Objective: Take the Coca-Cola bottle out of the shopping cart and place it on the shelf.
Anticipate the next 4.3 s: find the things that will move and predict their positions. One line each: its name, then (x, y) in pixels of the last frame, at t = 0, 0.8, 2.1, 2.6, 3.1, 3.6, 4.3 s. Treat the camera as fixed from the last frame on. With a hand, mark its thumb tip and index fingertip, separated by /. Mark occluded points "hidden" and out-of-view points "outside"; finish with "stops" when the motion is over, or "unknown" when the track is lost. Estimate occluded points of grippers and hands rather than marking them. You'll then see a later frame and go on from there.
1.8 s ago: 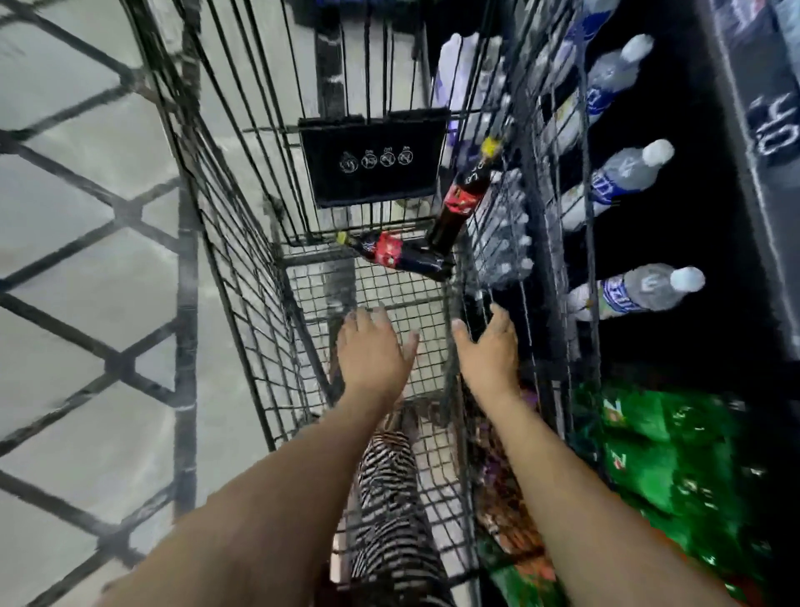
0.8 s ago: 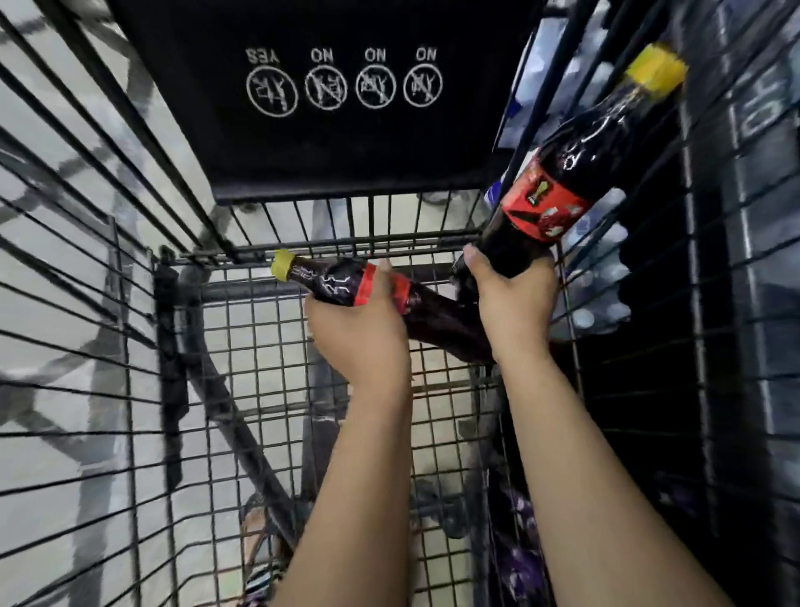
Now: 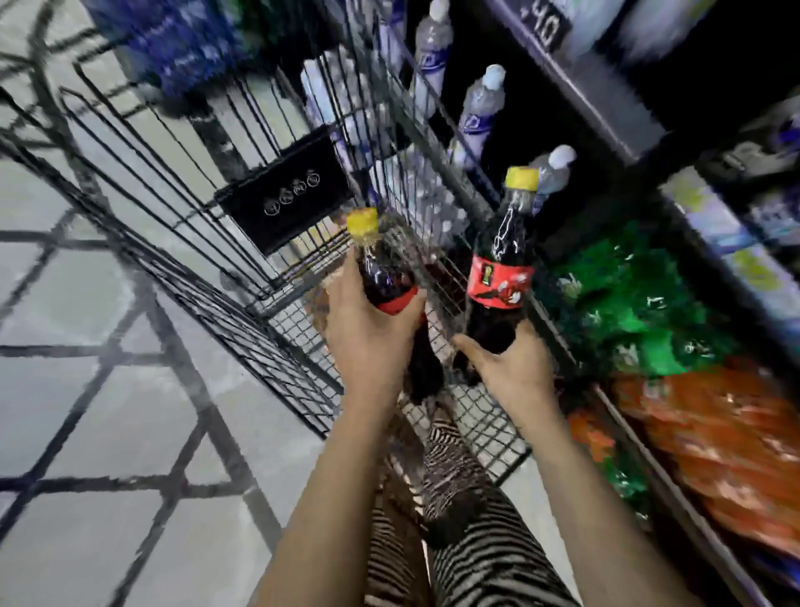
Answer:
small yellow-capped Coca-Cola bottle: (394, 304) outside hidden hidden hidden hidden hidden
small yellow-capped Coca-Cola bottle: (500, 275) outside hidden hidden hidden hidden hidden
left hand: (426, 289)/(354, 245) outside unknown
right hand: (456, 334)/(490, 325) outside outside unknown

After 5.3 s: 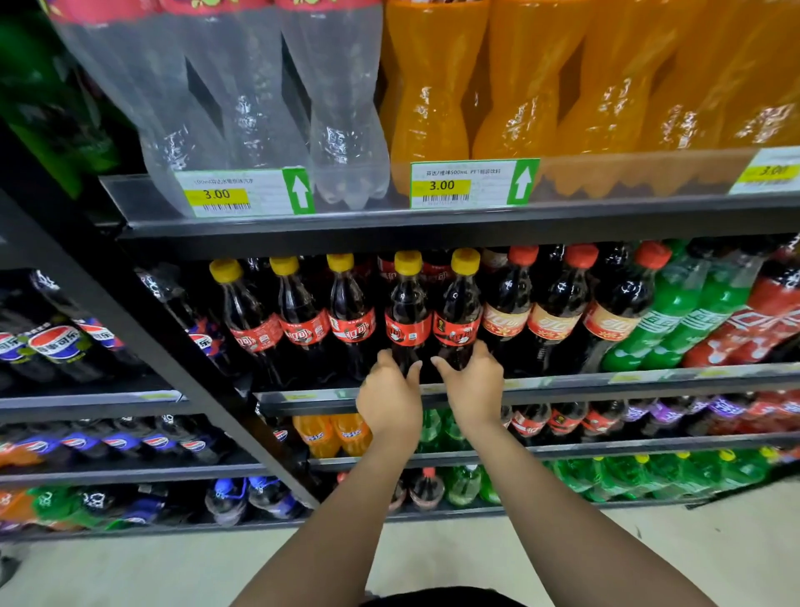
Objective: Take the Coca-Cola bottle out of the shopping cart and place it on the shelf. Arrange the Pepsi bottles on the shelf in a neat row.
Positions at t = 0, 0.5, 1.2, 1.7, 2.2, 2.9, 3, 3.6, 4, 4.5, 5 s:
large black-capped Pepsi bottle: (152, 506) (152, 506) (152, 506) (152, 506) (152, 506) (152, 506) (152, 506) (135, 484) (134, 482) (145, 480) (133, 477)
left hand: (413, 359)/(384, 356) (418, 350)/(383, 351) (246, 558)/(213, 541) outside outside (101, 539)/(92, 545) (115, 533)/(103, 528) (143, 513)/(134, 495) (148, 512)/(132, 493) (154, 518)/(128, 498) (144, 518)/(121, 497)
right hand: (434, 355)/(464, 358) (430, 351)/(464, 354) (287, 537)/(333, 507) outside outside/(51, 565) (113, 538)/(153, 500) (128, 536)/(158, 496) (140, 530)/(170, 485) (135, 531)/(160, 494) (140, 527)/(157, 497) (130, 529)/(148, 495)

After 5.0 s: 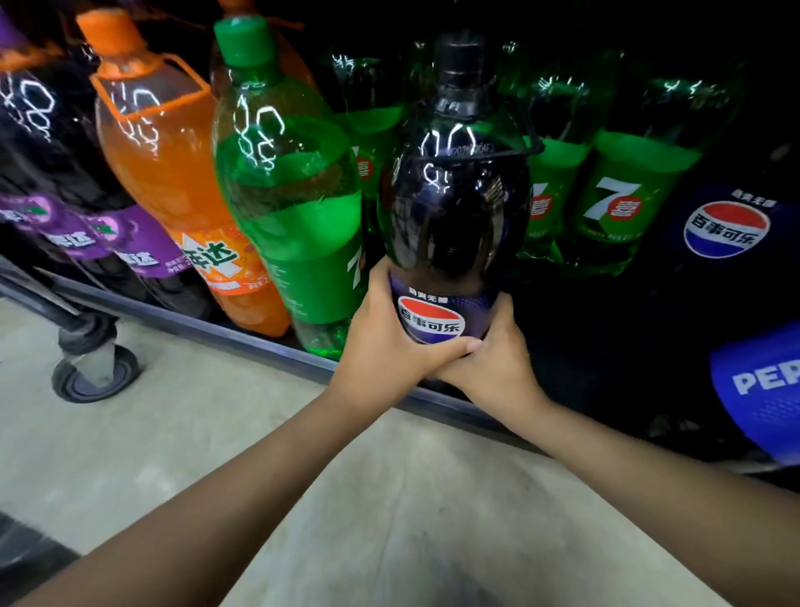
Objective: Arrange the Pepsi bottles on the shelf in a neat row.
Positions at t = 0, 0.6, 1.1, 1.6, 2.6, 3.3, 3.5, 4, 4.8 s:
large black-capped Pepsi bottle: (450, 225) (439, 232) (435, 243) stops
large blue-capped Pepsi bottle: (769, 382) (769, 382) (769, 382) outside (742, 280) (796, 296) (796, 287) outside outside
left hand: (478, 346)/(411, 269) (488, 334)/(396, 267) (574, 426)/(512, 312) (737, 484)/(685, 328) (696, 456)/(658, 333) (687, 441)/(665, 341) (716, 444)/(681, 339) (764, 434)/(753, 348) (780, 434)/(786, 355)
right hand: (410, 367)/(465, 295) (528, 391)/(602, 316) (607, 432)/(689, 376) (742, 444)/outside (637, 405)/(778, 337) (660, 434)/(772, 372) (660, 434)/(756, 373) (701, 425)/outside outside

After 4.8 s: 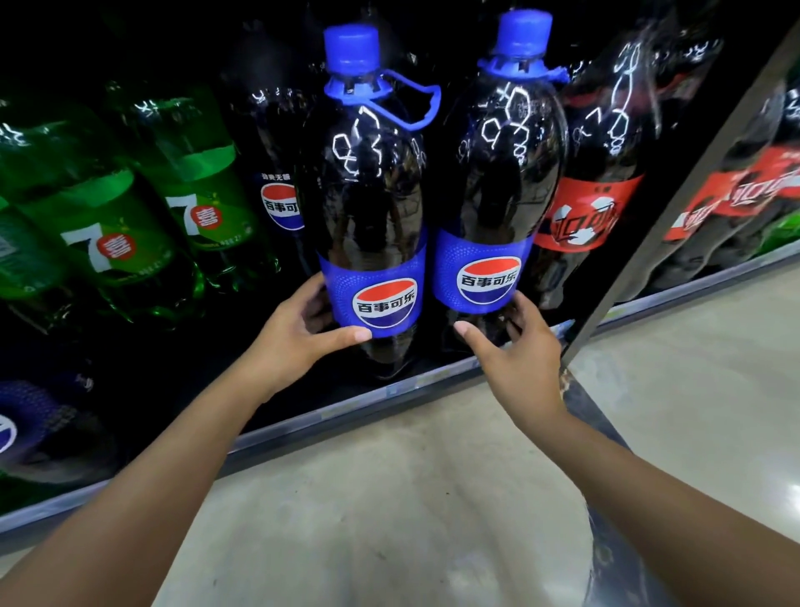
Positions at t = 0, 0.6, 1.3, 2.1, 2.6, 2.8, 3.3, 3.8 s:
large black-capped Pepsi bottle: (31, 400) (31, 400) outside (65, 291) (197, 258) (185, 266) (186, 269) (240, 245)
large blue-capped Pepsi bottle: (369, 213) (379, 225) stops
left hand: (368, 340)/(357, 279) (158, 436)/(61, 381) (32, 447)/outside (130, 420)/(63, 366) (246, 389)/(176, 331) (237, 397)/(174, 329) (239, 393)/(203, 338) (286, 367)/(247, 320)
right hand: (458, 323)/(491, 291) (227, 460)/(268, 356) (11, 475)/(75, 360) (121, 437)/(155, 345) (226, 406)/(259, 326) (257, 394)/(296, 316) (369, 348)/(430, 300) (372, 345)/(425, 301)

